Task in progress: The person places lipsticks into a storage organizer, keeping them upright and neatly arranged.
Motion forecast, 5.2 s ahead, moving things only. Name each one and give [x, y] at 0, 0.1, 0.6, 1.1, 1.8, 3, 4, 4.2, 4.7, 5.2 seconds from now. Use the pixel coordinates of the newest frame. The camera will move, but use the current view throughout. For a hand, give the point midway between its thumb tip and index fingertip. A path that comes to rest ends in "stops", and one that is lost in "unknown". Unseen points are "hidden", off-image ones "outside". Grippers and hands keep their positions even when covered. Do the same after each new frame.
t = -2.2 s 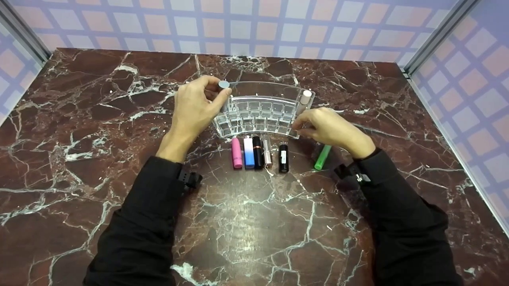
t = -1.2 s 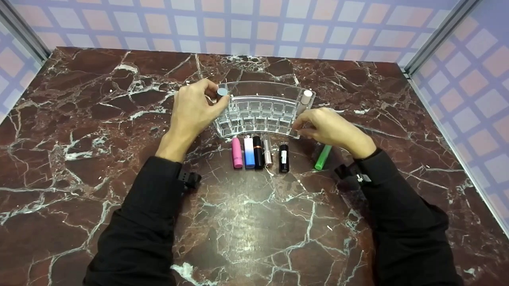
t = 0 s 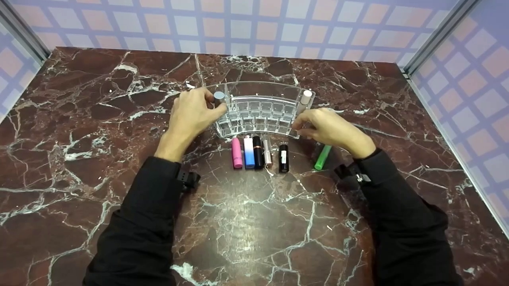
left hand: [217, 103] [217, 104] [217, 110] [216, 120] [218, 126] stops
right hand: [294, 129] [294, 130] [293, 129] [293, 130] [293, 130] [294, 129] [305, 129] [317, 131] [326, 143] [325, 147]

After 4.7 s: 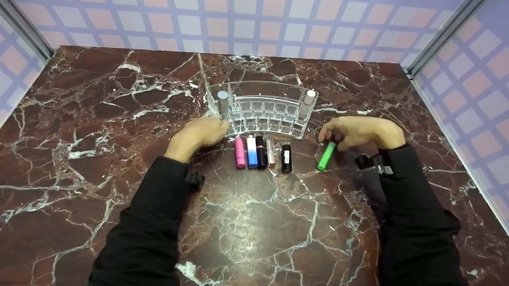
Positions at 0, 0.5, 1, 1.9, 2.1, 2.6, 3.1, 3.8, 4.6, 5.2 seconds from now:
green lipstick tube: [325, 156] [325, 156] [322, 156] [315, 137] [312, 125] [292, 100] [281, 106] [276, 103] stops
left hand: [220, 126] [220, 126] [219, 126] [219, 125] [218, 122] [256, 97] [271, 109] [261, 105] [262, 114] [260, 112]
right hand: [329, 144] [328, 148] [327, 148] [320, 131] [317, 120] [302, 100] [290, 104] stops

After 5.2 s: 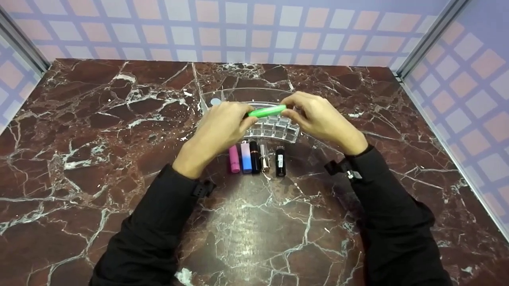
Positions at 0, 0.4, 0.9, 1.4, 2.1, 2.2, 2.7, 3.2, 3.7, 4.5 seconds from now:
green lipstick tube: [267, 111] [271, 114] [274, 119] [274, 125] [274, 128] [275, 128] [276, 131] stops
left hand: [252, 118] [256, 128] [264, 137] [266, 145] [269, 148] stops
right hand: [280, 109] [280, 105] [279, 107] [276, 111] [274, 114] [274, 115] [274, 117] stops

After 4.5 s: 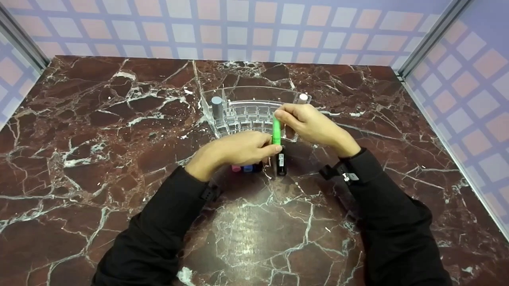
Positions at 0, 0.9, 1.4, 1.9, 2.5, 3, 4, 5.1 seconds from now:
green lipstick tube: [277, 131] [283, 108] [288, 102] [289, 103] [287, 106] stops
left hand: [271, 150] [257, 135] [237, 131] [221, 129] [210, 132] stops
right hand: [274, 117] [285, 93] [290, 90] [289, 92] [286, 96] [286, 96] [291, 88] [300, 131]

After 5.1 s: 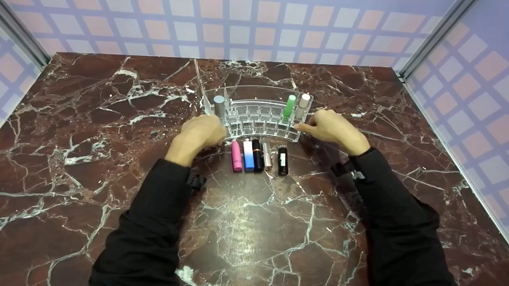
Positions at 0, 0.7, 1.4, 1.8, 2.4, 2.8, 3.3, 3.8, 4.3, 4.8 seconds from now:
left hand: [214, 132] [216, 134] [215, 134] [215, 133] [228, 138] [230, 146] stops

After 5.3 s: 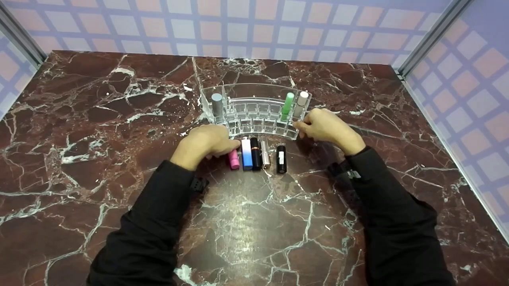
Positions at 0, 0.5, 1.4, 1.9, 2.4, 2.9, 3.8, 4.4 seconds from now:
pink lipstick tube: [234, 155] [234, 154] [233, 155] [236, 154] [241, 138] [250, 116] [269, 118] [267, 120]
left hand: [227, 146] [225, 146] [225, 145] [227, 143] [232, 125] [250, 111] [266, 111] [265, 110]
right hand: [296, 128] [296, 128] [296, 128] [296, 128] [298, 128] [293, 125] [268, 132] [268, 137]

